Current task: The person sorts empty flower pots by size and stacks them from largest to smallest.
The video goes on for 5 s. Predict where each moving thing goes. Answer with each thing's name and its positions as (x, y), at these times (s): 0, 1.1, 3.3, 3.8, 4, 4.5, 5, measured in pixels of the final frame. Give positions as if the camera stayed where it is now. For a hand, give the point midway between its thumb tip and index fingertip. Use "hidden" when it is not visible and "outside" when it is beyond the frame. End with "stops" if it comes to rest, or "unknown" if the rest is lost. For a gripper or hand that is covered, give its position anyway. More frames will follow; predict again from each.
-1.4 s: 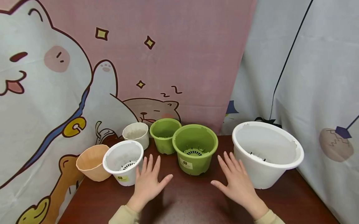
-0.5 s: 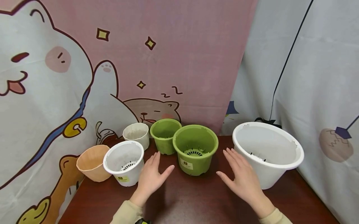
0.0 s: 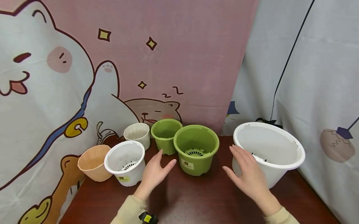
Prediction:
large white flower pot: (267, 156) (267, 156) hidden hidden (255, 159) (251, 162) (250, 162)
left hand: (172, 155) (175, 148) (177, 143) (180, 141) (180, 141) (182, 142) (183, 144)
right hand: (232, 157) (276, 145) unknown

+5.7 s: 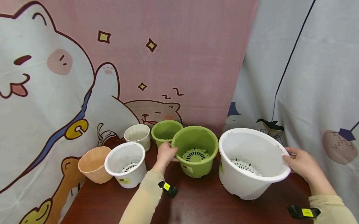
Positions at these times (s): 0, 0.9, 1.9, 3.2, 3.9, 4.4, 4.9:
large white flower pot: (251, 164) (248, 164) (247, 164) (247, 164) (247, 170) (247, 175) (245, 182)
large green flower pot: (195, 151) (189, 142) (192, 117) (225, 111) (244, 124) (249, 131) (251, 139)
left hand: (180, 149) (171, 140) (170, 117) (197, 108) (215, 117) (221, 124) (224, 129)
right hand: (290, 153) (285, 152) (283, 151) (282, 152) (282, 152) (282, 152) (284, 155)

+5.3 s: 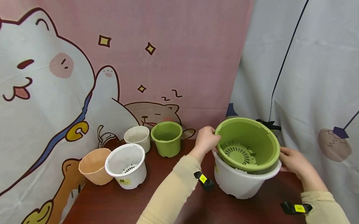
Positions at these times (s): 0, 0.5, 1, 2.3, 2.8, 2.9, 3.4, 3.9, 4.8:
large green flower pot: (247, 145) (248, 149) (247, 151) stops
left hand: (223, 138) (225, 142) (224, 142) (211, 144) (195, 146) (191, 146) (174, 148) (160, 147) (122, 150)

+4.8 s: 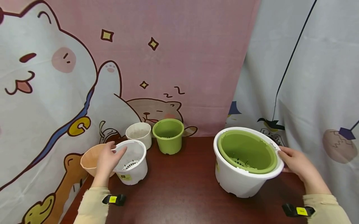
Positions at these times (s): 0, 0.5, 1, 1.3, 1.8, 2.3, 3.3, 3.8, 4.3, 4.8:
medium white flower pot with slotted base: (129, 162) (129, 162) (129, 162) (128, 162) (131, 162) (135, 161) (154, 156) (163, 149) (171, 139) (180, 131)
left hand: (123, 146) (113, 152) (113, 162) (114, 162) (116, 162) (119, 162) (137, 153) (146, 146) (154, 136) (162, 127)

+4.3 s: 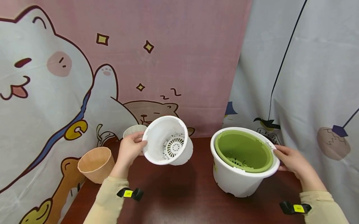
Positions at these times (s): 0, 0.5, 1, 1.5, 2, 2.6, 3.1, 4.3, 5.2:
medium white flower pot with slotted base: (168, 141) (176, 132) (190, 124) (204, 121) (221, 122) (236, 129) (241, 137) (244, 144) (243, 149)
left hand: (151, 138) (159, 129) (171, 120) (185, 116) (200, 117) (214, 122) (219, 127) (225, 136) (222, 134)

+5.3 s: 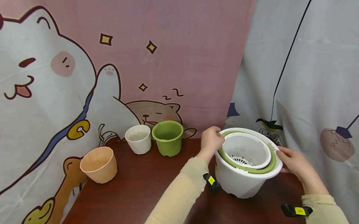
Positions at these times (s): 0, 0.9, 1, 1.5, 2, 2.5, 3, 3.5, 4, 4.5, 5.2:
left hand: (225, 135) (227, 138) (225, 138) (217, 142) (202, 147) (186, 150) (170, 147) (161, 142) (158, 138) (160, 138) (162, 139)

